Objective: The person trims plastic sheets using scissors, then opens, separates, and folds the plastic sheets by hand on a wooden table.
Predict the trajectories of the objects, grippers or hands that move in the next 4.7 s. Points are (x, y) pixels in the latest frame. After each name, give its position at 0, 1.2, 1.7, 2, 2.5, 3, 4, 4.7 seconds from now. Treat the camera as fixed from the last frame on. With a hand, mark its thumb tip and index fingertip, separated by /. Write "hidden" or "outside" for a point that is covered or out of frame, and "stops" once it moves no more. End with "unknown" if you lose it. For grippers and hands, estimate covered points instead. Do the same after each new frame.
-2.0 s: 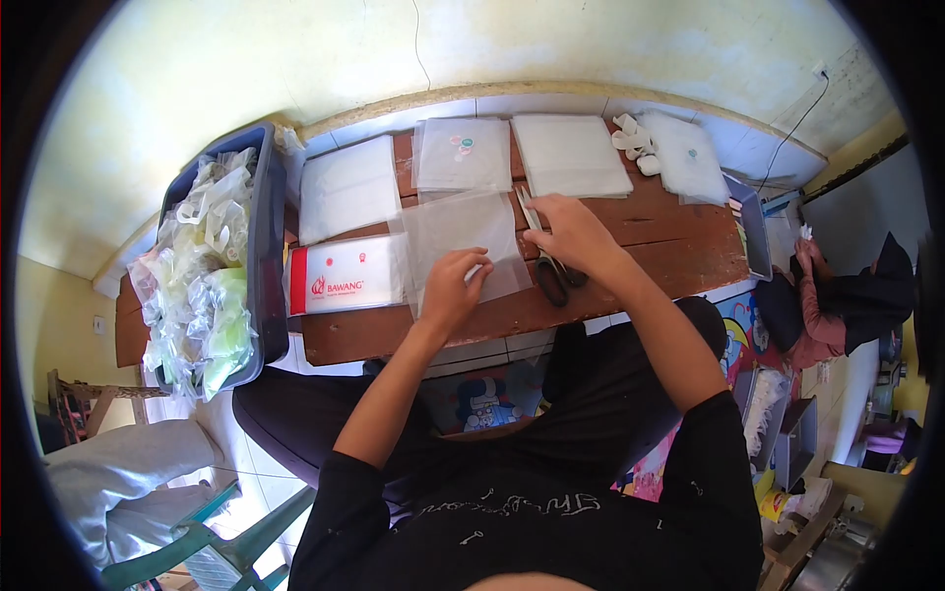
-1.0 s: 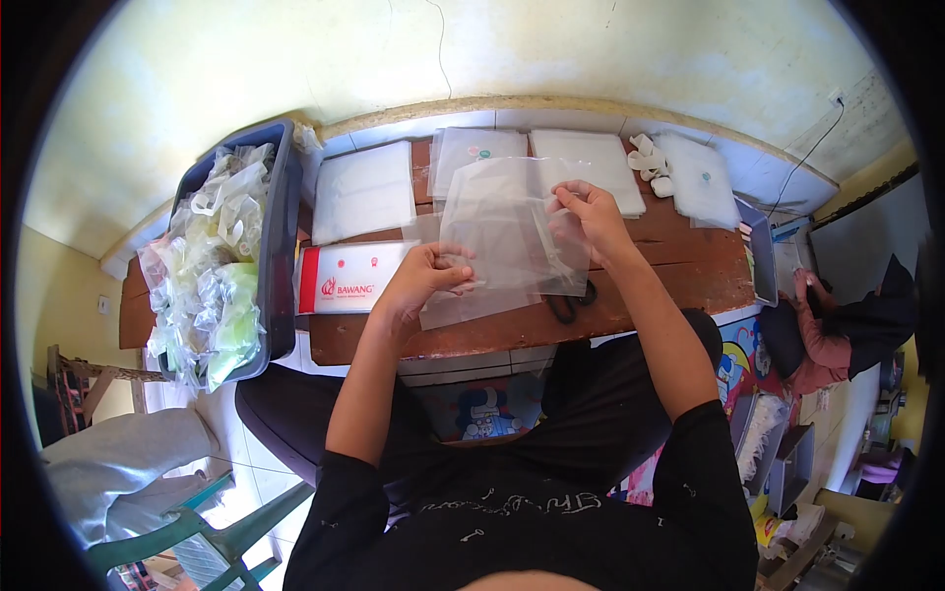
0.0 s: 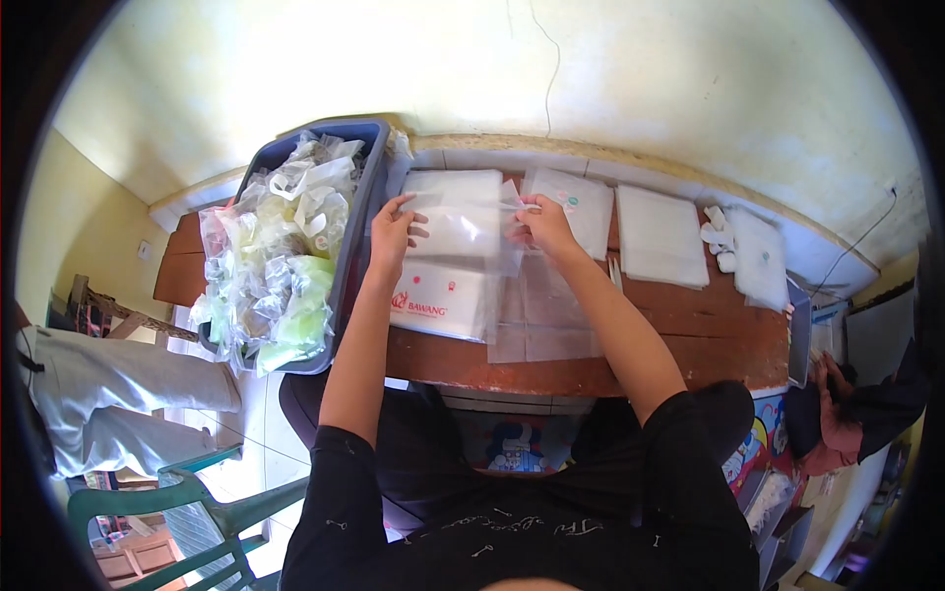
clear plastic sheet: (461, 228) (452, 214) stops
clear plastic sheet: (543, 307) (543, 307) (543, 307) (541, 306) (541, 301) (572, 307) (578, 296) (664, 231)
left hand: (413, 214)/(417, 198) (403, 209)/(400, 199) (450, 220)/(445, 206) (506, 282)/(494, 258) (499, 285)/(500, 266) (511, 274)/(496, 246) (543, 268)/(547, 251) (631, 205)/(618, 182)
right hand: (518, 215)/(515, 204) (491, 201)/(503, 186) (565, 265)/(570, 253) (583, 310)/(599, 292) (586, 306)/(591, 286) (599, 291)/(598, 255) (635, 285)/(630, 271) (702, 232)/(702, 219)

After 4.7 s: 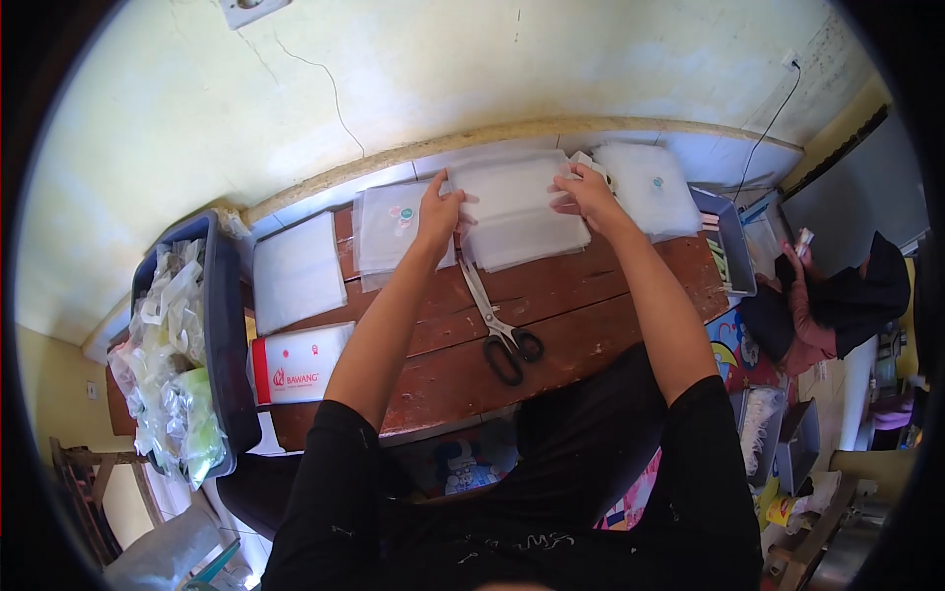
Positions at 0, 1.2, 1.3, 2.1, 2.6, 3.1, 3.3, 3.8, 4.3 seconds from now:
left hand: (462, 194)/(446, 173) (468, 216)/(467, 192) (468, 216)/(467, 194) (484, 233)/(487, 217) (415, 283)/(412, 272) (321, 381)/(316, 369) (335, 389)/(325, 362) (346, 402)/(333, 353) (345, 400)/(332, 352)
right hand: (557, 190)/(558, 174) (576, 213)/(568, 191) (577, 211)/(568, 198) (557, 222)/(559, 221) (499, 240)/(502, 239) (374, 368)/(372, 361) (363, 372)/(359, 362) (358, 378)/(348, 375) (349, 375)/(341, 373)

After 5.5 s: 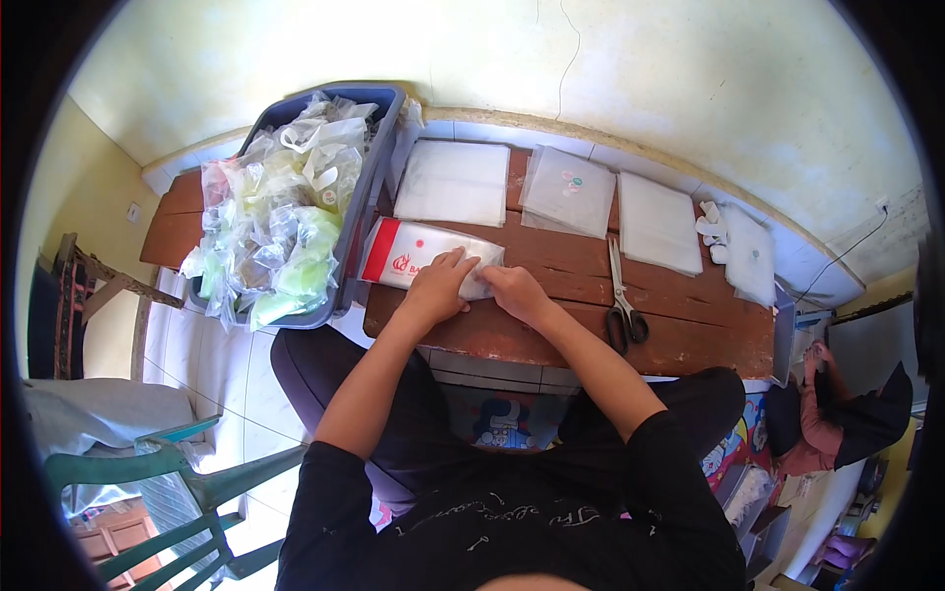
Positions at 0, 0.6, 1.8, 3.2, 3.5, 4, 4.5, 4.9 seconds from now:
long clear plastic bag: hidden (501, 271) (498, 272) (613, 219) (619, 253) (612, 263) (607, 278) (607, 307)
left hand: (462, 311)/(476, 258) (475, 301)/(475, 260) (479, 287)/(475, 242) (499, 287)/(493, 253) (489, 274)/(488, 254) (480, 267)/(487, 253) (522, 255)/(532, 251) (532, 267)/(551, 270)
right hand: (487, 281)/(481, 277) (510, 272)/(510, 266) (503, 290)/(501, 287) (713, 227)/(694, 234) (702, 240)/(684, 249) (690, 242)/(674, 252) (677, 250)/(665, 263) (691, 248)/(675, 250)

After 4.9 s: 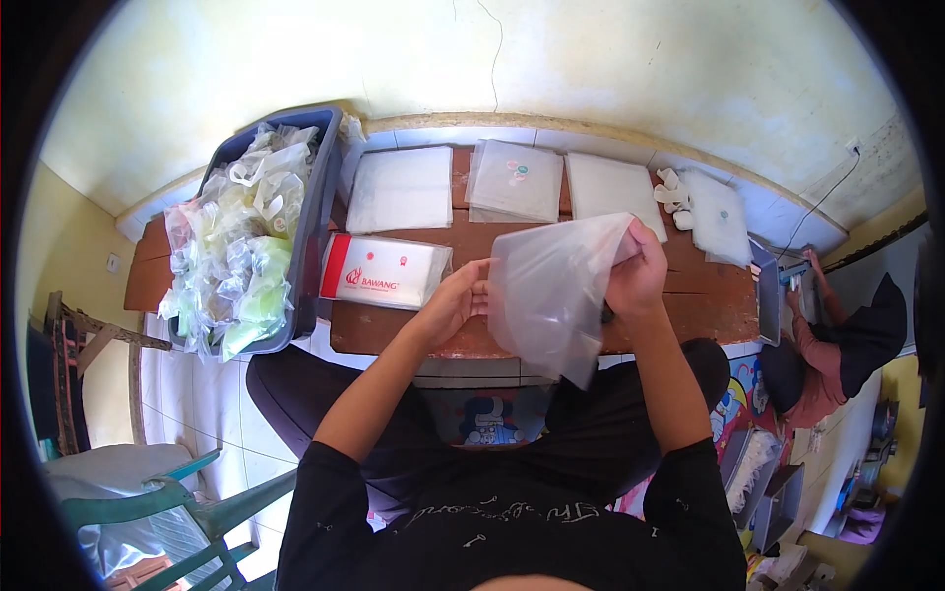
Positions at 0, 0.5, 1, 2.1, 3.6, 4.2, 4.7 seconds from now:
long clear plastic bag: (554, 291) (515, 254) (508, 292) (513, 287) (508, 268) (506, 304) (507, 312)
left hand: (475, 262)/(499, 262) (467, 256)/(462, 227) (463, 321)/(468, 284) (467, 306)/(458, 307) (466, 362)/(457, 350) (453, 341)/(455, 341) (448, 340)/(456, 347)
right hand: (630, 216)/(612, 220) (603, 220)/(599, 221) (573, 272)/(573, 266) (561, 240)/(568, 222) (528, 182)/(535, 174) (516, 360)/(514, 354) (519, 371)/(517, 366)

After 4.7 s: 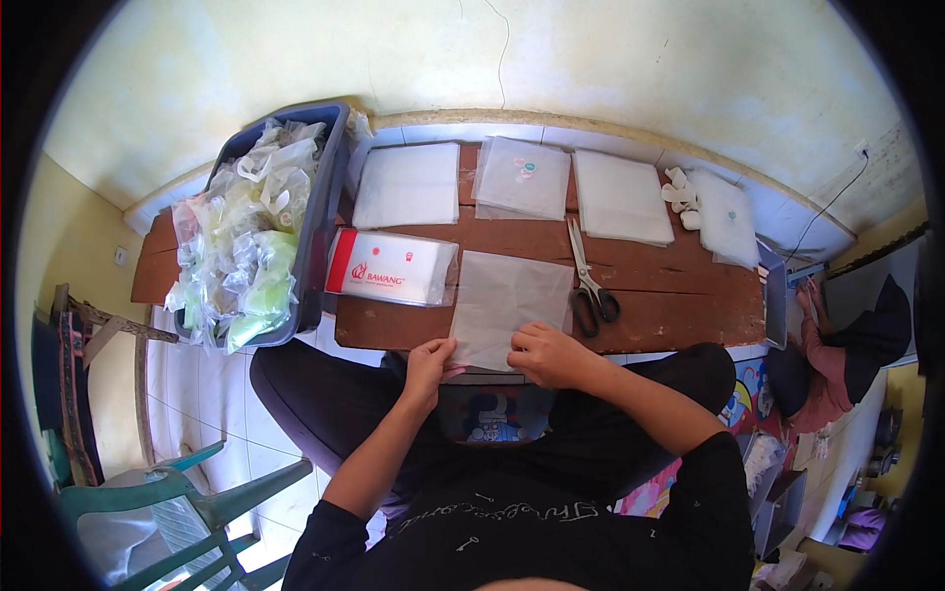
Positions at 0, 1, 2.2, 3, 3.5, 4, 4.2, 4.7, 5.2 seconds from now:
long clear plastic bag: (511, 309) (537, 335) (553, 251) (510, 325) (542, 351) (527, 282) (511, 286) stops
left hand: (452, 336)/(460, 344) (488, 331)/(494, 325) (477, 271)/(496, 273) (471, 304)/(476, 303) (504, 317)/(526, 332) (471, 270)/(473, 268) (465, 269)/(464, 265) (454, 262)/(452, 265) (457, 264)/(455, 267)
right hand: (522, 368)/(520, 363) (553, 292)/(559, 242) (553, 283)/(553, 271) (548, 355)/(549, 349) (595, 352)/(595, 360) (593, 268)/(584, 262) (572, 273)/(562, 268) (554, 294)/(555, 275) (572, 281)/(581, 263)

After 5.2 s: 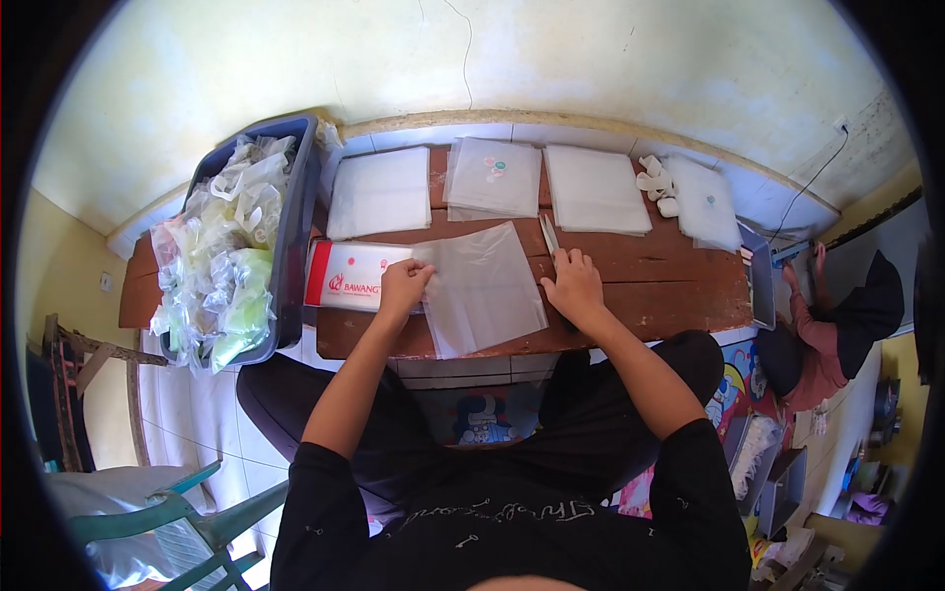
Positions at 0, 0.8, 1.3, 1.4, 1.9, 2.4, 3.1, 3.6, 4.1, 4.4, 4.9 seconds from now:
long clear plastic bag: (481, 288) (508, 289) (509, 288) (509, 288) (507, 287) stops
black-handled scissors: (563, 275) (590, 266) stops
left hand: (432, 269)/(430, 271) (467, 259)/(466, 262) (460, 258)/(457, 262) (461, 258)/(458, 262) (455, 255)/(454, 260) (457, 257)/(453, 261) (455, 263)/(449, 266) (449, 265)/(442, 261) (447, 269)/(439, 256) (461, 276)/(451, 255) (500, 307)/(490, 269)
right hand: (548, 277)/(557, 259) (552, 267)/(561, 249) (554, 263)/(560, 240) (557, 262)/(562, 239) (551, 265)/(560, 240) (548, 267)/(557, 246) (539, 269)/(548, 245) (494, 305)/(494, 270) stops

